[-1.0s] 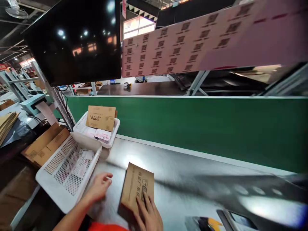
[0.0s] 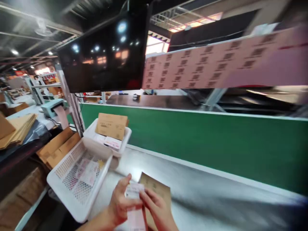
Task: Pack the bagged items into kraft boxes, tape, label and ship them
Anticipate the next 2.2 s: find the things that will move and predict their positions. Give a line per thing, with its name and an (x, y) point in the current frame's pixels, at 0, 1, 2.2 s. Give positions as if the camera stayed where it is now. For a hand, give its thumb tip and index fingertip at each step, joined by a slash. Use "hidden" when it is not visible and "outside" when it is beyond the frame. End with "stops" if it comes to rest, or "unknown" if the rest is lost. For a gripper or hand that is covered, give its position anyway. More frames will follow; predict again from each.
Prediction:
white shipping label: (135, 202) outside outside
left hand: (137, 204)/(139, 203) (154, 225)/(153, 230) unknown

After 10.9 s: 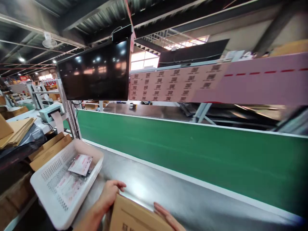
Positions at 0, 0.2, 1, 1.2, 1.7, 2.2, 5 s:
printed kraft carton: (137, 217) outside outside outside outside outside outside
left hand: (120, 187)/(123, 183) (121, 181)/(125, 177) (132, 222)/(138, 214) (132, 223)/(138, 216) (139, 213)/(145, 228) unknown

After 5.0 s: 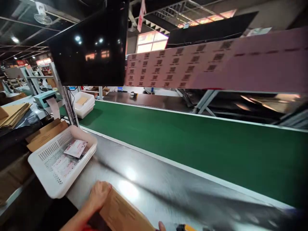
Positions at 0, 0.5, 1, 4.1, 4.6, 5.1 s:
printed kraft carton: (124, 214) (126, 188) (132, 204) hidden (123, 194) (123, 194)
white plastic basket with packing supplies: (84, 104) (84, 104) (84, 104) (99, 126) (87, 121) (87, 121)
left hand: (111, 184)/(109, 189) (103, 171)/(105, 176) (79, 143)/(78, 145) (60, 171)/(61, 166) (77, 156)/(71, 144) (77, 156)/(75, 150)

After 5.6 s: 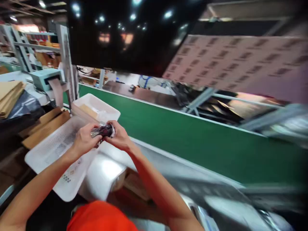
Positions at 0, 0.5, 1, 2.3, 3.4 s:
yellow tape dispenser: hidden outside outside outside (153, 217)
printed kraft carton: (135, 189) (133, 194) (128, 194) (134, 208) (138, 212)
bagged dark item: (103, 132) (150, 207) (148, 209) hidden hidden
left hand: (99, 135)/(100, 129) (143, 215)/(151, 198) (150, 220)/(140, 201) (129, 205)/(138, 199) (126, 184)/(128, 191)
right hand: (104, 138)/(105, 127) (153, 226)/(156, 191) outside/(154, 207) outside outside/(152, 217)

